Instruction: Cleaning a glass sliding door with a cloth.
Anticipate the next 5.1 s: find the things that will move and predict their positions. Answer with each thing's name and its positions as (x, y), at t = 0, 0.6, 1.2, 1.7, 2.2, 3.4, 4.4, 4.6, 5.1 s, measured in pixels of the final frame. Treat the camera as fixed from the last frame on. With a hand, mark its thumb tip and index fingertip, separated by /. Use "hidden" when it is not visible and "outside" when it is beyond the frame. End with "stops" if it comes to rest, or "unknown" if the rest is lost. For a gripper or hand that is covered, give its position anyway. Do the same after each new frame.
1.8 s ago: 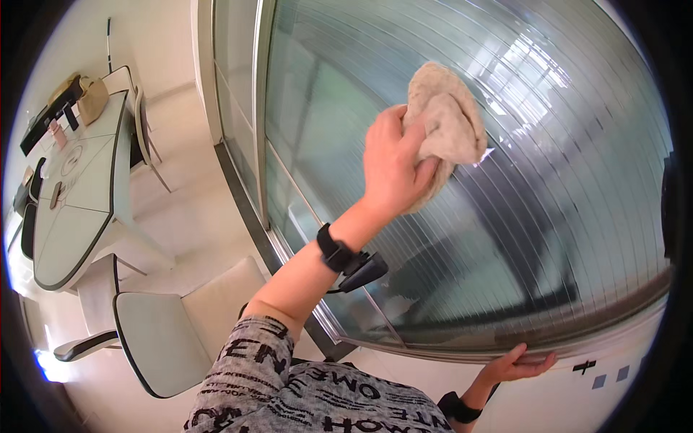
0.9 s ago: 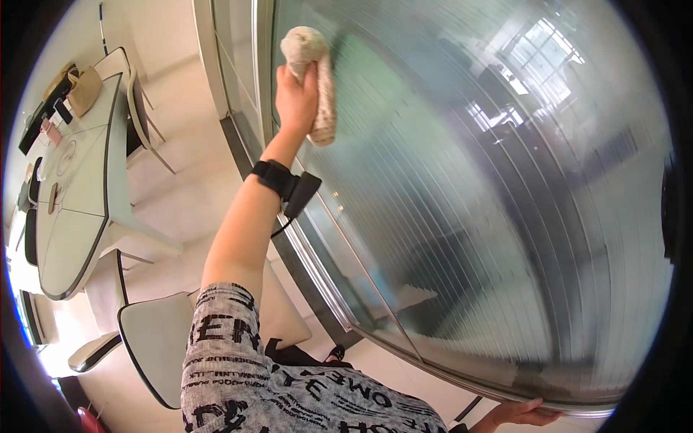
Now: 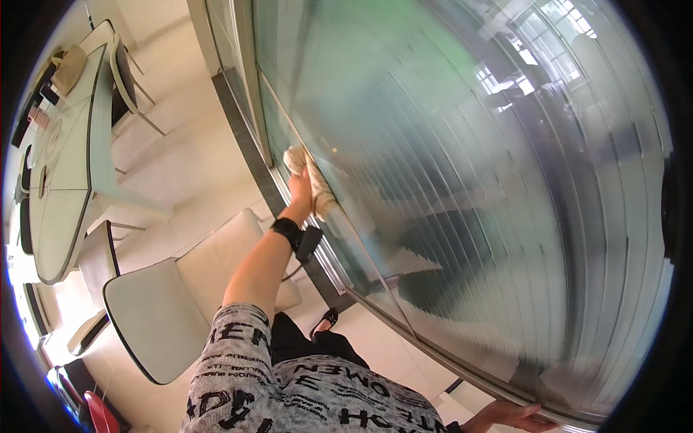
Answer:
beige cleaning cloth: (311, 181) (394, 322) (431, 317) (430, 261) (291, 157) hidden hidden (535, 387) hidden
left hand: (307, 165)/(306, 171) (388, 308)/(380, 304) (439, 328)/(430, 314) (420, 279)/(424, 258) (286, 143)/(278, 142) unknown
right hand: (543, 406)/(565, 417) (531, 397)/(553, 412) (525, 390)/(552, 397) (522, 384)/(546, 398) (529, 401)/(551, 411) (516, 388)/(538, 405) (508, 394)/(536, 391) (510, 394)/(538, 389) (505, 388)/(534, 386)

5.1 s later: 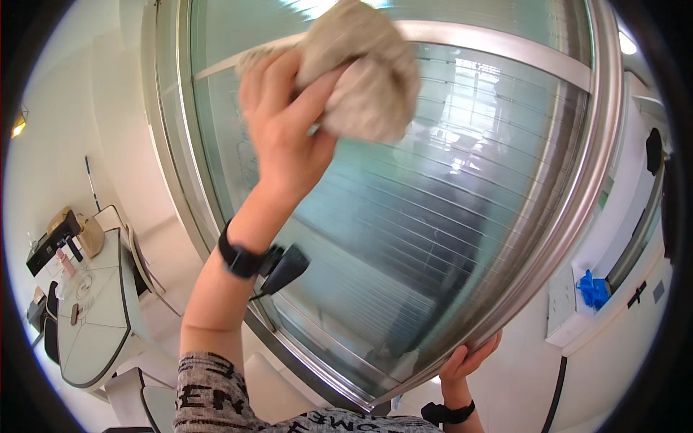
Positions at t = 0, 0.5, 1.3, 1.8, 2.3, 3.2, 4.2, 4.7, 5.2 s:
beige cleaning cloth: (352, 74) (355, 298) (311, 236) (254, 227) (258, 130) (209, 97) (258, 270) (220, 87) (437, 14)
left hand: (346, 127)/(351, 93) (355, 319)/(367, 316) (313, 261)/(318, 251) (255, 237)/(253, 224) (263, 153)/(264, 132) (211, 95)/(203, 90) (253, 257)/(251, 256) (222, 80)/(218, 83) (408, 50)/(406, 31)
right hand: (465, 349)/(495, 330) (467, 348)/(500, 330) (477, 349)/(511, 331) (479, 349)/(510, 332) (484, 350)/(514, 336) (490, 354)/(520, 345) (467, 354)/(500, 340) (476, 355)/(511, 343) (457, 355)/(491, 339)

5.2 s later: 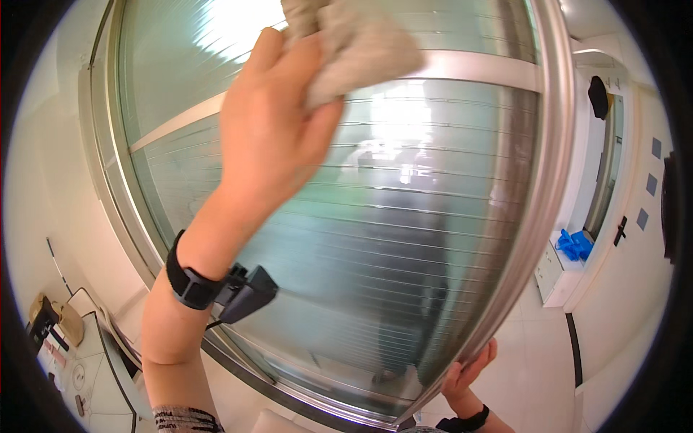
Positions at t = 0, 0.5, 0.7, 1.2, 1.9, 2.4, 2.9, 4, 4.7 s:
beige cleaning cloth: (349, 43) (493, 181) (444, 318) (352, 335) (380, 320) (274, 260) (299, 291) (189, 200) (161, 168)
left hand: (323, 94)/(316, 72) (466, 254)/(484, 212) (431, 349)/(441, 330) (345, 354)/(344, 335) (386, 355)/(393, 347) (259, 278)/(269, 266) (309, 316)/(307, 308) (192, 202)/(183, 198) (154, 156)/(149, 158)
right hand: (457, 366)/(485, 341) (454, 364)/(476, 338) (460, 366)/(474, 339) (462, 369)/(474, 341) (452, 367)/(474, 343) (456, 368)/(477, 346) (459, 366)/(486, 343) (473, 362)/(497, 342) (484, 360)/(507, 342)

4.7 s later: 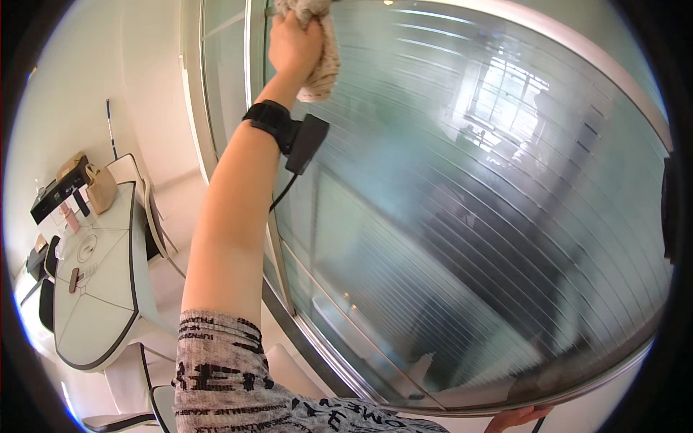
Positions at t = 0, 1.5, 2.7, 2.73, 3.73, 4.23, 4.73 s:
beige cleaning cloth: (316, 41) (291, 146) (484, 348) (482, 343) (279, 205) (352, 280) (455, 385)
left hand: (315, 22)/(301, 22) (294, 136)/(290, 138) (472, 361)/(478, 346) (464, 347)/(468, 329) (284, 213)/(278, 206) (360, 298)/(355, 277) (445, 401)/(456, 390)

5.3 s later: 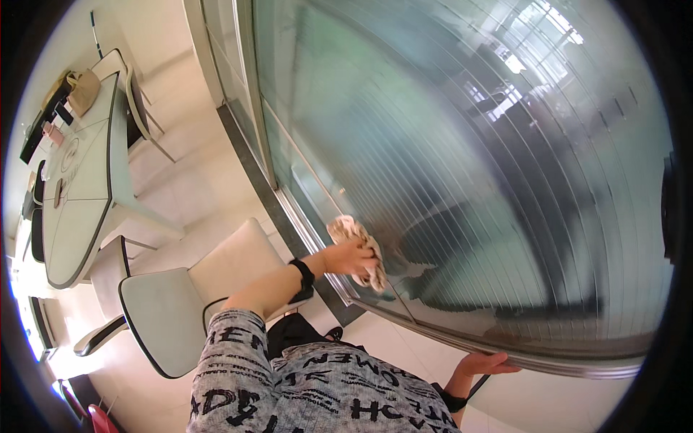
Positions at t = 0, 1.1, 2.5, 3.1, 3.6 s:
beige cleaning cloth: (360, 251) (285, 147) (558, 347) hidden hidden
left hand: (359, 269)/(364, 269) (293, 149)/(288, 144) (531, 366)/(556, 354) unknown
right hand: (505, 352)/(524, 356) (511, 343)/(525, 356) (485, 343)/(512, 333) (485, 347)/(509, 336) (485, 362)/(499, 350)

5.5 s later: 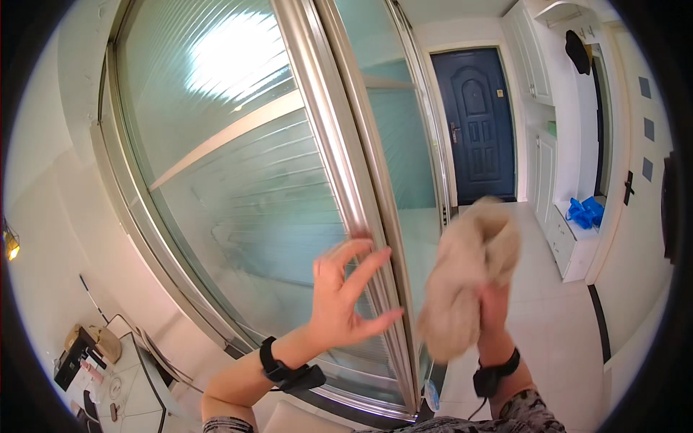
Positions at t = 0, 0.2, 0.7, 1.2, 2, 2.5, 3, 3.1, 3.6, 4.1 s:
beige cleaning cloth: (468, 276) (447, 125) (377, 293) (408, 270) (381, 86) (380, 203) (429, 386) (430, 384) (419, 343) (408, 368)
left hand: (397, 311)/(392, 267) (393, 288)/(393, 259) (358, 269)/(337, 240) (361, 274)/(335, 240) (374, 277)/(356, 246) (356, 276)/(346, 246) (357, 270)/(334, 240) (359, 271)/(337, 240) stops
right hand: (465, 278)/(477, 246) (430, 146)/(465, 113) (379, 303)/(384, 274) (404, 288)/(402, 277) (373, 68)/(377, 60) (375, 227)/(382, 197) (423, 385)/(425, 376) (424, 382)/(427, 376) (412, 348)/(423, 330) (400, 374)/(415, 354)

